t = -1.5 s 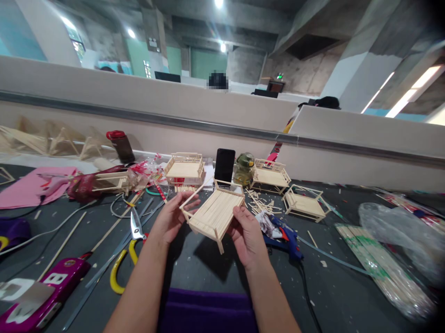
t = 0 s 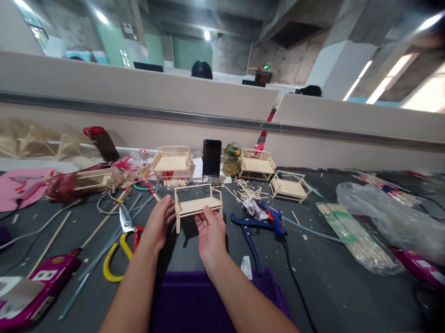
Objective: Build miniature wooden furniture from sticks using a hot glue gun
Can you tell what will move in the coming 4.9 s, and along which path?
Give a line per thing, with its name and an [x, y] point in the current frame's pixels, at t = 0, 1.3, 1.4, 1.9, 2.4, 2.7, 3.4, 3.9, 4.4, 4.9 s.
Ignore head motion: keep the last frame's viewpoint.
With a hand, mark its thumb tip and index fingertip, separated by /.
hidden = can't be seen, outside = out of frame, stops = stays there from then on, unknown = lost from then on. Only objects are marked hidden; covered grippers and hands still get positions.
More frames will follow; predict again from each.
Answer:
miniature wooden stick bench: [198, 204] [195, 201] [194, 201] [190, 207] [196, 217] [199, 220] [205, 225] [205, 226] [196, 204] [196, 204]
left hand: [173, 197]/[175, 199] [176, 201]/[177, 200] [177, 201]/[177, 200] [177, 206]/[176, 193] [185, 203]/[181, 198] [187, 204]/[185, 202] [196, 211]/[197, 205] [197, 213]/[197, 204] [187, 206]/[186, 194] [174, 208]/[174, 202]
right hand: [206, 206]/[209, 208] [205, 201]/[203, 204] [200, 203]/[197, 206] [211, 197]/[207, 200] [216, 198]/[218, 196] [213, 200]/[214, 202] [229, 193]/[227, 189] [228, 193]/[228, 188] [212, 206]/[207, 201] [203, 212]/[200, 212]

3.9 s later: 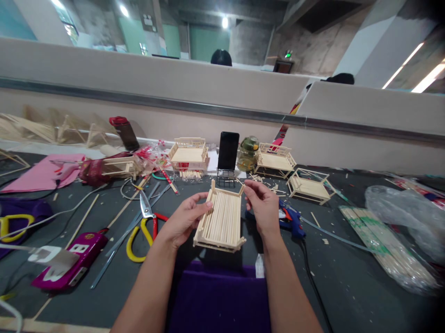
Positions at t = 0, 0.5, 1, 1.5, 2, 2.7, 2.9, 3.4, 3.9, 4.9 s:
miniature wooden stick bench: [222, 218] [213, 195] [212, 196] [211, 202] [214, 202] [214, 198] stops
left hand: [214, 205]/[213, 196] [205, 197]/[203, 185] [190, 198]/[190, 192] [187, 215]/[193, 202] [192, 222]/[194, 198] [182, 198]/[182, 188] [183, 190]/[179, 184] [186, 191]/[180, 187] [186, 189]/[180, 186] [225, 210]/[223, 195]
right hand: [247, 187]/[246, 182] [229, 199]/[224, 194] [219, 205]/[216, 204] [217, 211]/[216, 210] [248, 201]/[242, 198] [274, 213]/[273, 220] [264, 229]/[268, 235] [268, 177]/[267, 180] [257, 179]/[259, 177] [245, 182]/[246, 187]

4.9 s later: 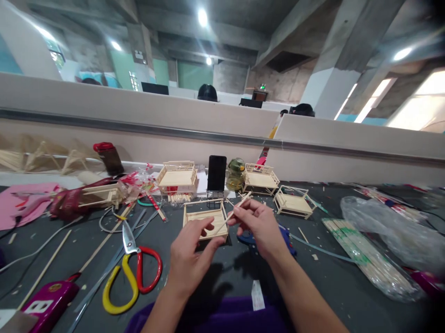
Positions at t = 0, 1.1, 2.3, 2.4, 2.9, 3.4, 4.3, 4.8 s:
thin wooden stick: [231, 216] [239, 221] [246, 230] [253, 231] [205, 264] [207, 247] [207, 230] [209, 231]
left hand: [219, 238]/[216, 222] [220, 240]/[224, 236] [235, 252]/[235, 264] [215, 243]/[217, 249] [184, 258]/[188, 248] [191, 244]/[190, 243] [194, 238]/[194, 228] [196, 236]/[194, 227]
right hand: [236, 208]/[237, 212] [258, 209]/[254, 211] [237, 242]/[233, 240] [243, 239]/[236, 239] [220, 259]/[214, 262] [223, 250]/[219, 254] [222, 227]/[219, 226] [221, 230]/[219, 229]

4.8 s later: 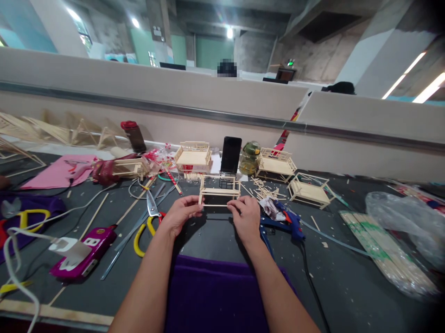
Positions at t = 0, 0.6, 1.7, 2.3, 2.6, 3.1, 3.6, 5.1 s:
right hand: [230, 206]/[228, 205] [230, 206]/[227, 205] [230, 206]/[227, 205] [230, 206]/[227, 205] [230, 205]/[227, 205] [230, 205]/[227, 204] [230, 204]/[228, 203] [241, 206]/[239, 209]

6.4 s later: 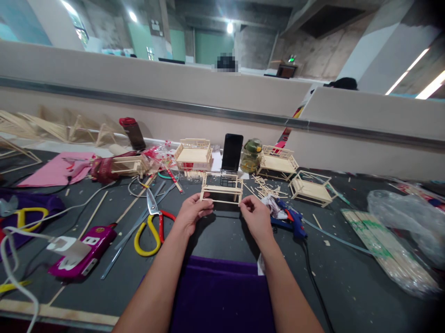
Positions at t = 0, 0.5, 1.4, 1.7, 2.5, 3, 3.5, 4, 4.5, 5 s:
thin wooden stick: [223, 202] [224, 202] [210, 202] [210, 202] [221, 204] [220, 203] [224, 205] [226, 209] [226, 212] [233, 218]
blue handled cutter: [278, 225] [278, 225] [278, 225] [278, 225] [266, 222] [271, 219] [274, 227] [257, 229] [247, 231] [248, 229]
left hand: [214, 201]/[209, 195] [213, 202]/[210, 195] [227, 209]/[231, 202] [228, 207]/[230, 202] [225, 204]/[228, 209] [226, 202]/[227, 207] [230, 205]/[231, 208] [233, 207]/[233, 212] [233, 210]/[232, 215] [237, 218]/[233, 222]
right hand: [243, 204]/[241, 207] [242, 203]/[238, 204] [235, 207]/[230, 208] [235, 206]/[229, 206] [265, 229]/[268, 230] [278, 235]/[276, 239] [279, 270]/[281, 268] [262, 262]/[255, 226] [259, 258]/[250, 218] [264, 252]/[254, 215]

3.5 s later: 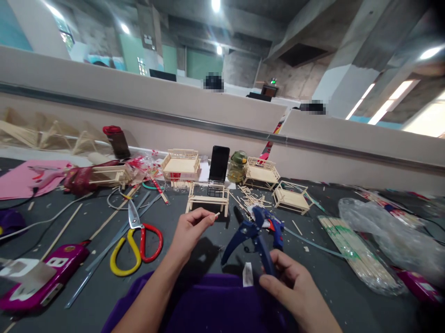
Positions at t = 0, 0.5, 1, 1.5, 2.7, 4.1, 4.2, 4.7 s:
thin wooden stick: [210, 216] [212, 221] [212, 223] [218, 229] [214, 231] [223, 225] [226, 232] [207, 222]
blue handled cutter: [255, 236] [242, 239] [233, 242] [233, 241] [233, 244] [241, 252] [242, 255] [227, 252]
left hand: [216, 216]/[217, 219] [218, 218]/[219, 223] [219, 221]/[218, 225] [222, 229]/[219, 233] [224, 229]/[220, 236] [221, 228]/[226, 226] [225, 234]/[230, 235] [196, 210]/[200, 210]
right hand: [261, 278]/[264, 276] [247, 272]/[240, 237] [245, 269]/[235, 228] [249, 262]/[239, 225] [243, 266]/[232, 235] [239, 270]/[249, 245] [238, 267]/[246, 242] [227, 220]/[222, 220]

